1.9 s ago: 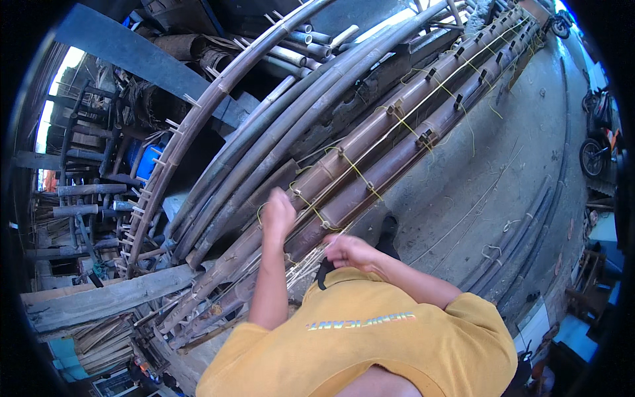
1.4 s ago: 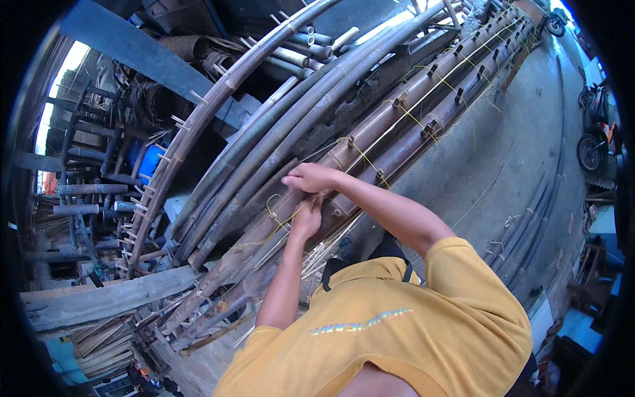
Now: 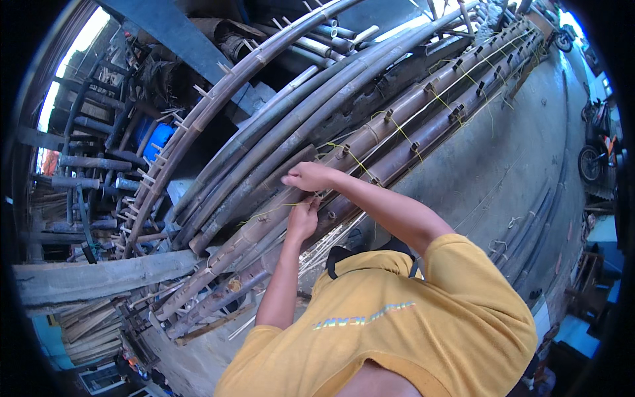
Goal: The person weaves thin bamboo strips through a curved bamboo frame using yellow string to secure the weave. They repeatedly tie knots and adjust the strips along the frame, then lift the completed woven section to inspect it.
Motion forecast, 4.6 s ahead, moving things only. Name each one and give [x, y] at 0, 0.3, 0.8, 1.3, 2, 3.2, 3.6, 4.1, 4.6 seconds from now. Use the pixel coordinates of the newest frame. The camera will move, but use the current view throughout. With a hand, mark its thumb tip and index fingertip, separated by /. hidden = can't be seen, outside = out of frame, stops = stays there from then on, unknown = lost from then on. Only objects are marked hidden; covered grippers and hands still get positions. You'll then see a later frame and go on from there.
thin bamboo strip: [474, 206] [474, 206] [478, 208] [480, 209] [518, 177] [493, 56] [502, 46] [512, 38] [519, 35]
yellow string: [278, 207] [326, 207] [375, 216] hidden hidden hidden hidden hidden hidden
left hand: [316, 201]/[316, 201] [314, 193]/[316, 193] [330, 129]/[321, 123] [464, 240]/[463, 234] [462, 238]/[460, 235] [444, 88]/[434, 93] [484, 48]/[475, 45] [523, 34]/[519, 31] [523, 33]/[521, 34]
right hand: [284, 175]/[298, 177] [324, 248]/[336, 248] [436, 193]/[431, 205] [462, 226]/[461, 228] [497, 212]/[496, 216] [488, 71]/[480, 74] [526, 85]/[521, 89] [544, 70]/[541, 72] [537, 51]/[535, 52]

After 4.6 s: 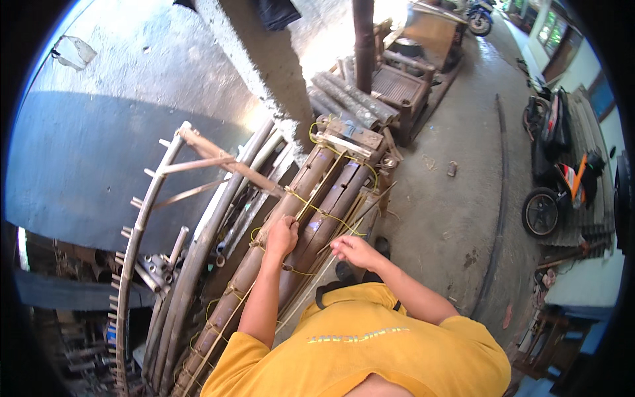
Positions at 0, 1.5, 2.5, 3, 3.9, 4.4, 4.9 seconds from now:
thin bamboo strip: [260, 273] [281, 246] [248, 305] stops
yellow string: hidden hidden [279, 243] [280, 252] [281, 266] [273, 254] [247, 301]
yellow string: hidden hidden hidden hidden [243, 314] [243, 314] [196, 326]
left hand: [297, 221]/[297, 220] [319, 170]/[313, 169] [330, 153]/[333, 156] [273, 164]/[268, 163] [272, 257]/[273, 256] [236, 232]/[235, 230] [248, 294]/[246, 288]
right hand: [336, 244]/[332, 247] [377, 179]/[372, 181] [364, 196]/[373, 198] [331, 257]/[339, 264] [288, 293]/[300, 291] [274, 335]/[278, 343] [210, 301]/[225, 288]

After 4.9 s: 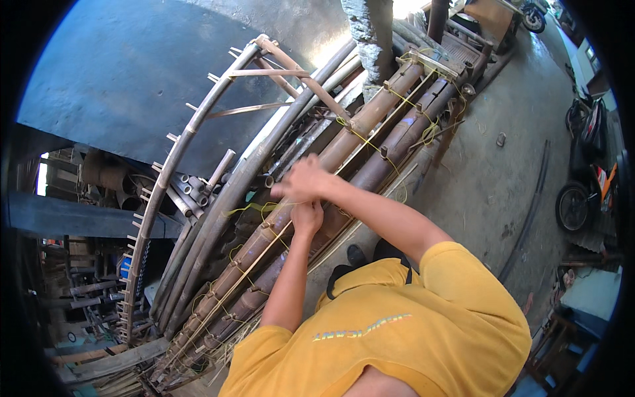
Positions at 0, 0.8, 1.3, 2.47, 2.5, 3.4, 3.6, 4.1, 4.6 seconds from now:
yellow string: [263, 207] [323, 198] [278, 240] stops
yellow string: [280, 238] [280, 238] [260, 233] [251, 271] [244, 277] [241, 278] [244, 272] stops
yellow string: hidden hidden hidden hidden hidden hidden hidden [207, 304] [224, 308]
left hand: [321, 191]/[318, 187] [293, 157]/[294, 159] [284, 233]/[276, 225] [244, 257]/[242, 252] [249, 265]/[247, 259] [222, 234]/[228, 232] [226, 235]/[229, 231] [224, 297]/[223, 292] [218, 294]/[223, 291]
right hand: [280, 187]/[297, 180] [320, 269]/[325, 268] [240, 257]/[244, 255] [271, 286]/[266, 290] [265, 283]/[261, 288] [256, 310]/[269, 310] [247, 325]/[255, 326] [190, 314]/[203, 311] [235, 335]/[245, 333]

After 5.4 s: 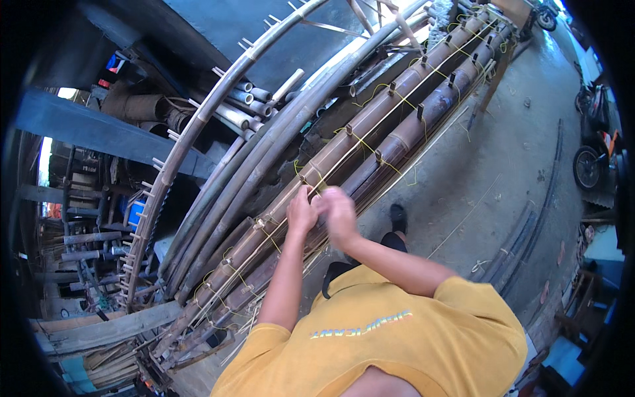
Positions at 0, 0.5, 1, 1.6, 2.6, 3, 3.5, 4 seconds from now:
yellow string: [316, 189] [310, 225] [313, 195] stops
yellow string: [271, 238] [271, 238] [261, 240] [250, 243] [271, 245] stops
yellow string: hidden hidden hidden hidden hidden [233, 283] [190, 276] [236, 275]
left hand: [316, 195]/[310, 190] [309, 189]/[310, 190] [283, 152]/[283, 150] [281, 236]/[276, 228] [248, 196]/[250, 193] [248, 269]/[244, 263] [243, 264]/[246, 260] [222, 226]/[222, 224]
right hand: [326, 199]/[319, 206] [301, 206]/[313, 215] [320, 255]/[328, 254] [231, 262]/[234, 266] [286, 295]/[293, 292] [248, 278]/[244, 281] [209, 284]/[217, 286] [259, 310]/[264, 305]

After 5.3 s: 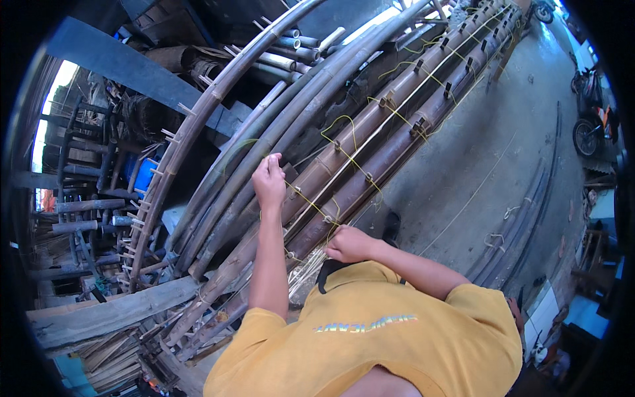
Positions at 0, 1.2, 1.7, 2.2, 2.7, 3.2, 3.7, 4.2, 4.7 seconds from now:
thin bamboo strip: [466, 206] [466, 206] [466, 206] [466, 206] [466, 206] [482, 191] [554, 156] [536, 50] [455, 48]
yellow string: [295, 259] [207, 234] [288, 250] [315, 250] hidden hidden hidden hidden hidden
left hand: [278, 162]/[282, 163] [286, 238]/[286, 235] [273, 233]/[277, 233] [264, 191]/[254, 182] [423, 211]/[418, 203] [412, 226]/[413, 206] [422, 227]/[415, 215] [473, 131]/[467, 129] [369, 125]/[360, 129]
right hand: [324, 254]/[336, 253] [232, 221]/[249, 223] [294, 284]/[306, 282] [372, 215]/[372, 232] [442, 229]/[440, 232] [438, 233]/[439, 236] [514, 202]/[512, 204] [520, 66]/[514, 67] [448, 83]/[439, 90]

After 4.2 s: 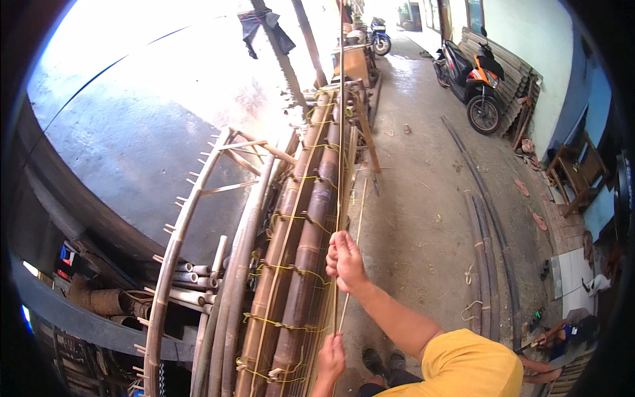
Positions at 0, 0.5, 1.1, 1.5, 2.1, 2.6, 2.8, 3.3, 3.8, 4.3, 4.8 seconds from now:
thin bamboo strip: [340, 203] [288, 241] [312, 158] [324, 113] [318, 142] [318, 148] [320, 155] stops
yellow string: hidden hidden hidden hidden [331, 92] [331, 92] [331, 92] [331, 92] [307, 99] [335, 94] [334, 91]
yellow string: hidden hidden hidden hidden [330, 117] [321, 116] [313, 114] [326, 118] stops
left hand: [337, 338]/[335, 332] [247, 385]/[247, 384] [318, 175]/[308, 179] [322, 121]/[317, 122] [327, 119]/[325, 121] [329, 119]/[327, 120] [328, 121]/[328, 122] [305, 124]/[303, 129] [332, 103]/[329, 106] [328, 99]/[329, 102] [308, 103]/[307, 106]
right hand: [342, 235]/[335, 246] [288, 311]/[289, 317] [390, 188]/[388, 194] [382, 150]/[381, 155] [346, 116]/[344, 121] [307, 114]/[311, 119] [326, 105]/[332, 110] [354, 113]/[353, 115] [318, 97]/[320, 103] [354, 100]/[358, 103] [345, 84]/[351, 87]

